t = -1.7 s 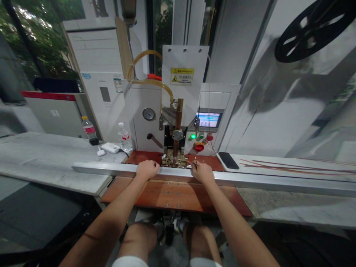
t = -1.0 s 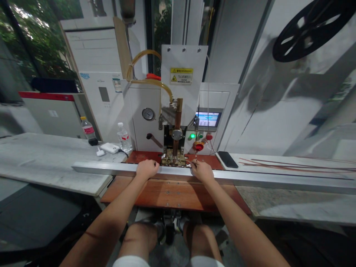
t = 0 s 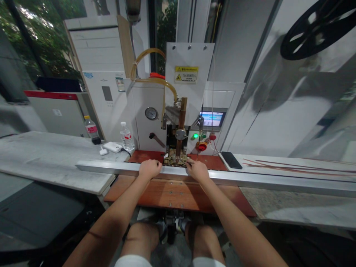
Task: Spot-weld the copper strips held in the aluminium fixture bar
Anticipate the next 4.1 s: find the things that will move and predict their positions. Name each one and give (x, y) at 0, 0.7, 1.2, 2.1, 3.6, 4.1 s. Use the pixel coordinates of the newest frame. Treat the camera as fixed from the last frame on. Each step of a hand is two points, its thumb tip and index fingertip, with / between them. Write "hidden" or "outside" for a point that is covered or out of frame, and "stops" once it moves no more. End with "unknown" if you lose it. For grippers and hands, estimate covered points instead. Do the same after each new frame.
left hand: (160, 163)/(157, 166) (160, 163)/(158, 167) (155, 161)/(155, 163) (152, 163)/(151, 166) stops

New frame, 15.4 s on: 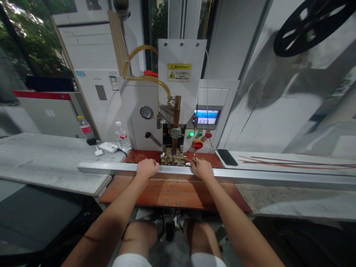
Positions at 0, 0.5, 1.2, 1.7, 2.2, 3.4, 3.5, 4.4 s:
left hand: (157, 163)/(155, 166) (156, 164)/(154, 166) (157, 164)/(155, 166) (157, 163)/(155, 166) (153, 159)/(155, 163) (148, 164)/(147, 166) stops
right hand: (191, 161)/(193, 162) (192, 161)/(193, 162) (184, 160)/(185, 160) (182, 162)/(184, 163) stops

